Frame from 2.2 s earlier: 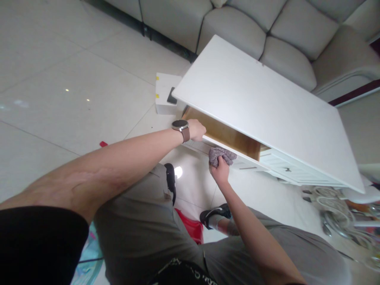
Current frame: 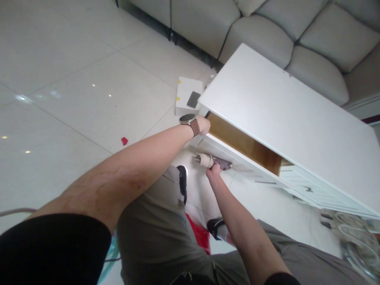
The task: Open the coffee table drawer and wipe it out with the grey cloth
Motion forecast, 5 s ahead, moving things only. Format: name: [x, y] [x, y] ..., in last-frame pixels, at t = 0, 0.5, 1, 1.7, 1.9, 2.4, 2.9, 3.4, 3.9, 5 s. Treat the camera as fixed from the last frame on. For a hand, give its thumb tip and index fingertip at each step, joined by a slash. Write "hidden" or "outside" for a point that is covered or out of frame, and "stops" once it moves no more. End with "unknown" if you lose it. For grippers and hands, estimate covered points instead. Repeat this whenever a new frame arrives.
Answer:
grey patterned cloth: [213, 162] [196, 146] [201, 144] [285, 159] [322, 165] [254, 164] [249, 161] [242, 157] [233, 151] [231, 150]
left hand: [203, 135]/[207, 131] [202, 134]/[205, 132] [217, 125]/[204, 126] [219, 128]/[205, 126] [218, 129]/[205, 126] [216, 130]/[204, 127] stops
right hand: [211, 157]/[213, 154] [195, 144]/[194, 139] [214, 144]/[214, 137] unknown

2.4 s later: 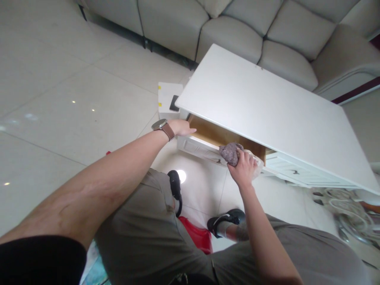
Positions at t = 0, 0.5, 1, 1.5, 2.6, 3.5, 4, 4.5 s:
grey patterned cloth: [239, 157] [234, 154] [227, 152] [217, 148] [216, 147] [197, 142] [198, 142] [243, 160]
right hand: [230, 162]/[236, 151] [223, 160]/[230, 146] [216, 158]/[222, 143] [208, 156]/[213, 140] [209, 158]/[211, 141] [193, 151]/[190, 135] [196, 151]/[189, 134] [241, 170]/[242, 155]

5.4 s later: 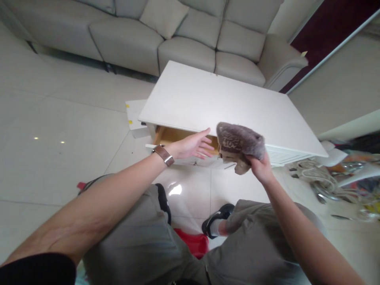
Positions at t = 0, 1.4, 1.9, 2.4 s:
grey patterned cloth: [240, 144] [206, 172] [206, 175] [207, 179]
left hand: [213, 132]/[214, 144] [213, 163]/[216, 161] [217, 155]/[215, 164] [224, 171]/[221, 175]
right hand: [244, 155]/[244, 145] [219, 170]/[224, 157] [220, 167]/[221, 168] [214, 170]/[214, 169]

